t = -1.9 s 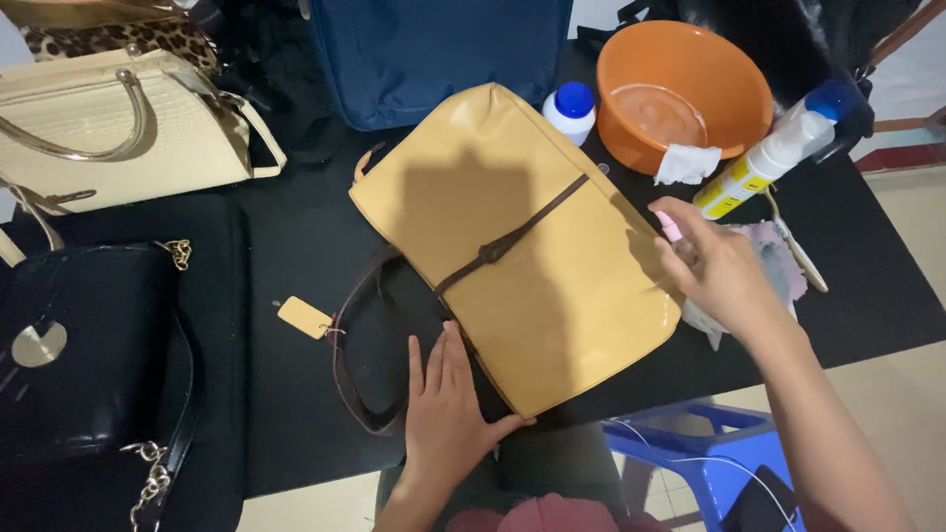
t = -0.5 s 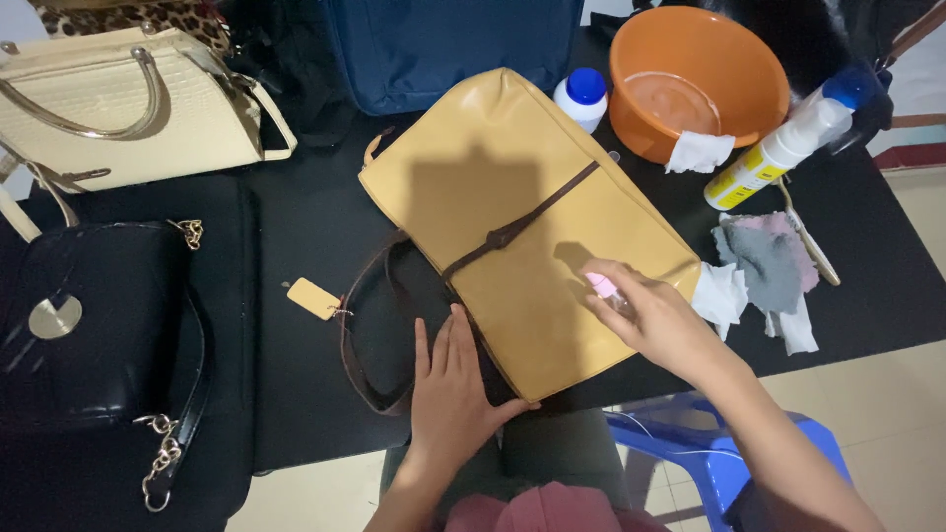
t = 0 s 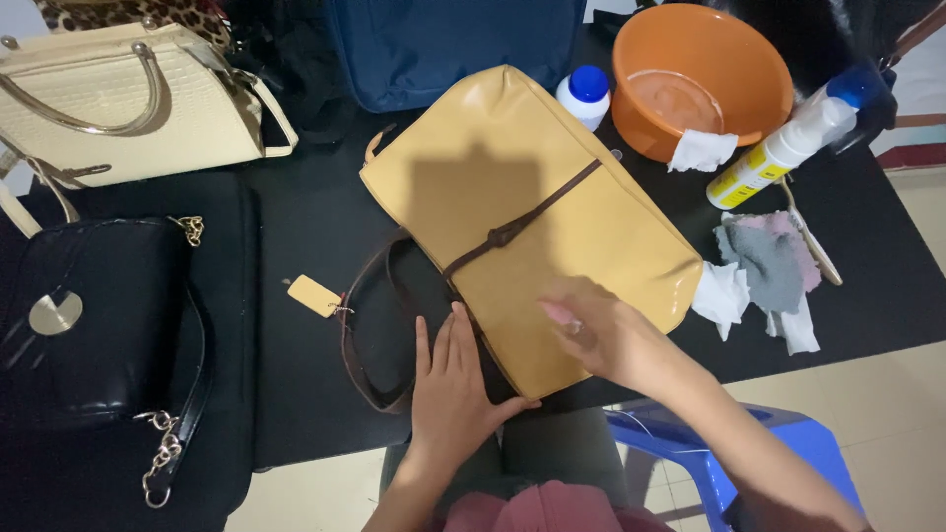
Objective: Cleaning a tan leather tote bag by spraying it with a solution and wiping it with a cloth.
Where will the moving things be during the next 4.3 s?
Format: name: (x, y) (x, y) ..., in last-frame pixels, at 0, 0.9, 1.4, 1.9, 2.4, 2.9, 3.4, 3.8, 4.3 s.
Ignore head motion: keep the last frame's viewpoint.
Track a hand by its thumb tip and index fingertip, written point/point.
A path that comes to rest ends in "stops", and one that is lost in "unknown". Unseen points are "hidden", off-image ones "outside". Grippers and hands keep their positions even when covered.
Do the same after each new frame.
small clear spray bottle with pink nozzle: (573, 327) (614, 372) (662, 356) (715, 328) (739, 297) (796, 192) (715, 203) stops
white wiping cloth: (721, 296) (721, 296) (721, 296) (721, 296) (721, 296) (721, 296) (721, 296) (727, 277) (600, 257)
right hand: (553, 326)/(554, 314) (594, 372)/(581, 343) (640, 362)/(636, 327) (690, 337)/(695, 296) (713, 298)/(725, 260) (771, 182)/(807, 154) (727, 202)/(764, 163) (699, 321)/(686, 315) (586, 323)/(594, 270)

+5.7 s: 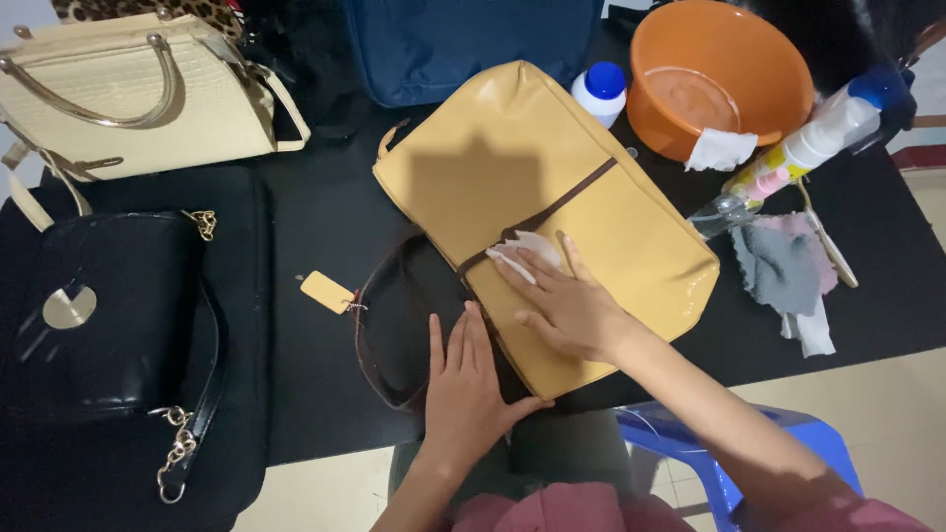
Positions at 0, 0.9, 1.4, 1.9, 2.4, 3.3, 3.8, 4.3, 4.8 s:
white wiping cloth: (525, 257) (596, 204) (616, 204) (556, 297) (515, 283) (587, 274) (618, 347) (589, 357) (557, 290)
left hand: (556, 403)/(479, 307) (555, 404)/(476, 308) (556, 403)/(476, 307) (558, 404)/(475, 306) (532, 393)/(479, 312) (557, 402)/(476, 306) stops
right hand: (511, 311)/(492, 259) (572, 251)/(561, 222) (574, 254)/(593, 206) (542, 382)/(540, 306) (485, 362)/(487, 283) (557, 337)/(550, 273) (596, 423)/(584, 347) (569, 414)/(551, 345) (529, 338)/(523, 278)

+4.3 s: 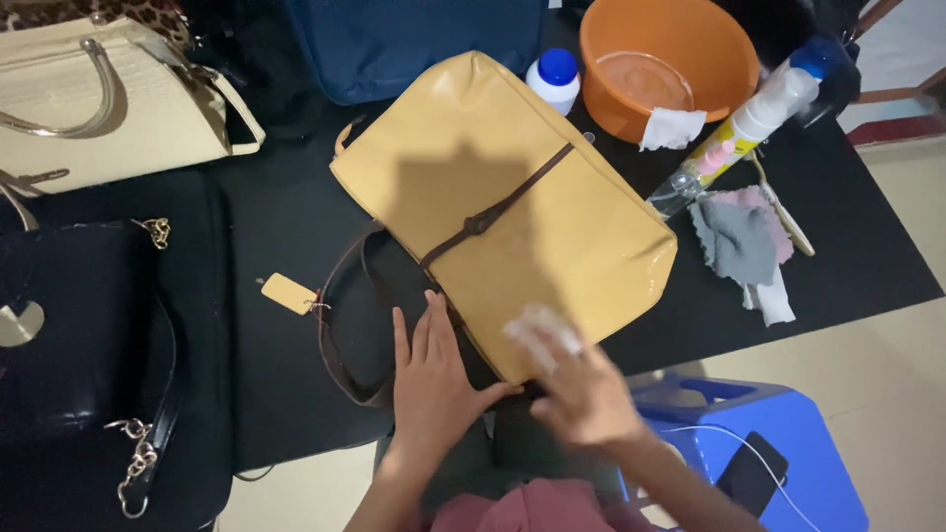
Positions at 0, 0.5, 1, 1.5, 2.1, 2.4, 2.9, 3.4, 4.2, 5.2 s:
white wiping cloth: (542, 335) (513, 276) (517, 233) (463, 247) (612, 242) (522, 308) (610, 266) (630, 296) (542, 297) (551, 333)
left hand: (525, 386)/(436, 297) (527, 386)/(439, 298) (528, 388)/(437, 298) (526, 384)/(447, 301) (527, 390)/(444, 297) (517, 379)/(457, 299) (527, 390)/(447, 296) (527, 389)/(448, 297) (525, 391)/(447, 297) (535, 381)/(454, 294)
right hand: (533, 396)/(512, 329) (494, 326)/(485, 266) (500, 280)/(490, 233) (448, 305)/(434, 250) (577, 296)/(588, 239) (496, 382)/(500, 305) (574, 323)/(586, 272) (639, 359)/(615, 314) (553, 353)/(525, 292) (554, 397)/(559, 328)

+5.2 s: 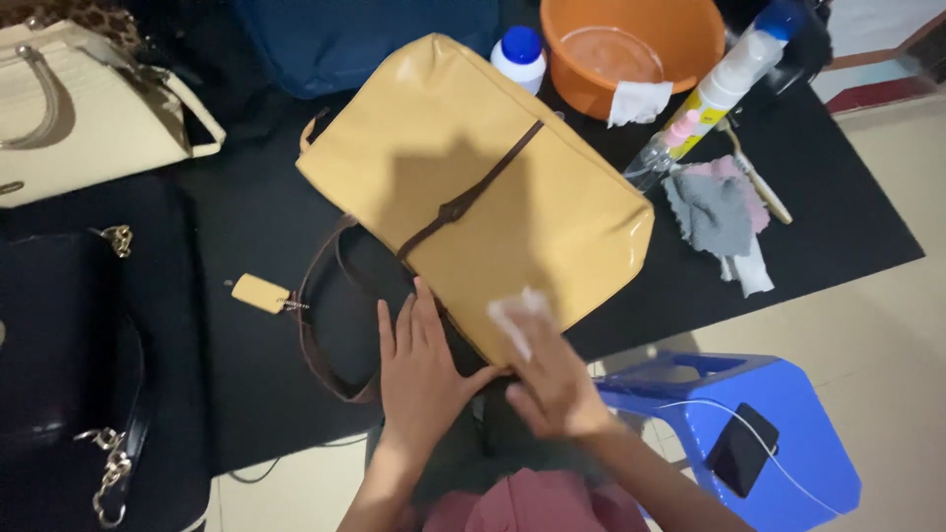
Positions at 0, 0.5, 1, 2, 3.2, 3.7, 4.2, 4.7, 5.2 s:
white wiping cloth: (522, 318) (529, 341) (538, 309) (493, 297) (459, 234) (471, 242) (471, 281) (442, 315) (502, 268)
tan leather tote bag: (476, 204) (476, 204) (476, 204) (469, 204) (443, 126) (441, 141) (443, 148) stops
left hand: (510, 367)/(420, 285) (511, 368)/(422, 287) (514, 372)/(423, 286) (347, 176)/(332, 154) (329, 88)/outside (449, 323)/(423, 276) (449, 323)/(423, 272) (450, 332)/(414, 265) (459, 330)/(404, 255)
right hand: (529, 382)/(529, 312) (529, 401)/(507, 347) (531, 377)/(511, 317) (470, 373)/(468, 301) (437, 316)/(432, 236) (451, 304)/(441, 247) (460, 340)/(445, 290) (444, 307)/(417, 334) (479, 315)/(470, 289)

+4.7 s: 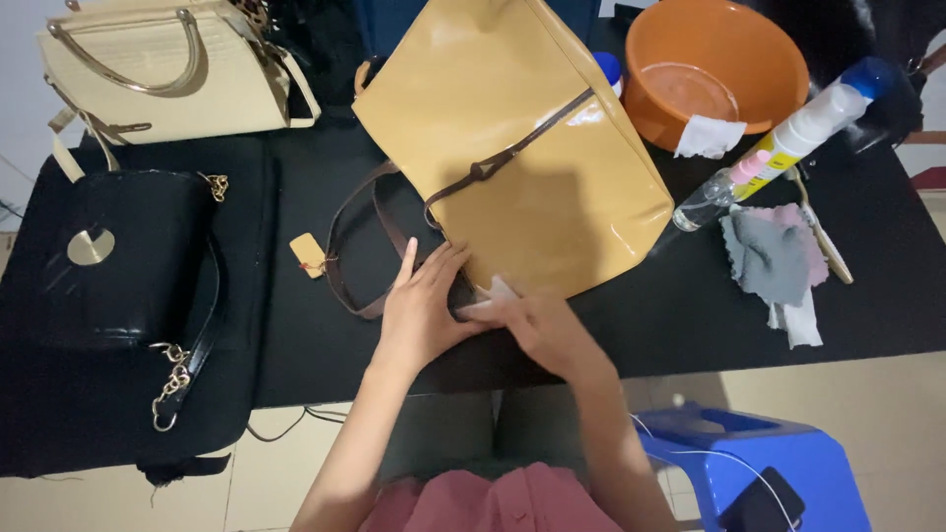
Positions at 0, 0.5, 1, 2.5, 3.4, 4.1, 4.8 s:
white wiping cloth: (491, 300) (552, 271) (539, 272) (511, 291) (490, 247) (480, 194) (487, 193)
left hand: (491, 323)/(470, 254) (499, 323)/(462, 243) (505, 320)/(461, 243) (502, 322)/(452, 245) stops
right hand: (494, 292)/(464, 314) (523, 310)/(517, 285) (505, 319)/(506, 268) (489, 362)/(484, 291) (467, 302)/(461, 241) (456, 240)/(455, 188) (467, 235)/(459, 196)

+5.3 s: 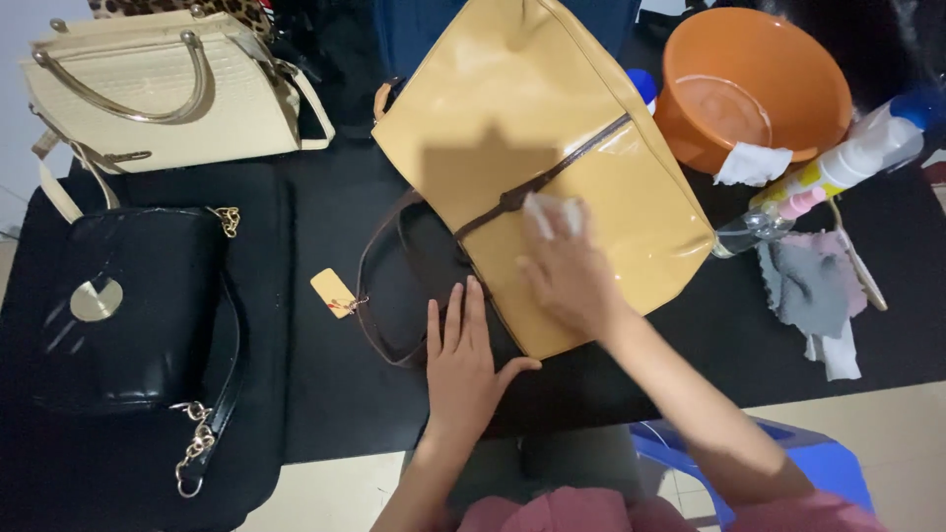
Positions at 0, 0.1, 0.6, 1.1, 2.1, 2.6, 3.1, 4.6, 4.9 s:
white wiping cloth: (554, 216) (518, 245) (563, 209) (525, 271) (531, 314) (561, 331) (567, 320) (681, 274) (604, 305)
right hand: (519, 264)/(521, 208) (503, 289)/(496, 235) (539, 247)/(539, 196) (515, 326)/(503, 262) (528, 364)/(511, 316) (544, 387)/(535, 333) (537, 378)/(531, 322) (634, 325)/(647, 270) (570, 362)/(574, 323)

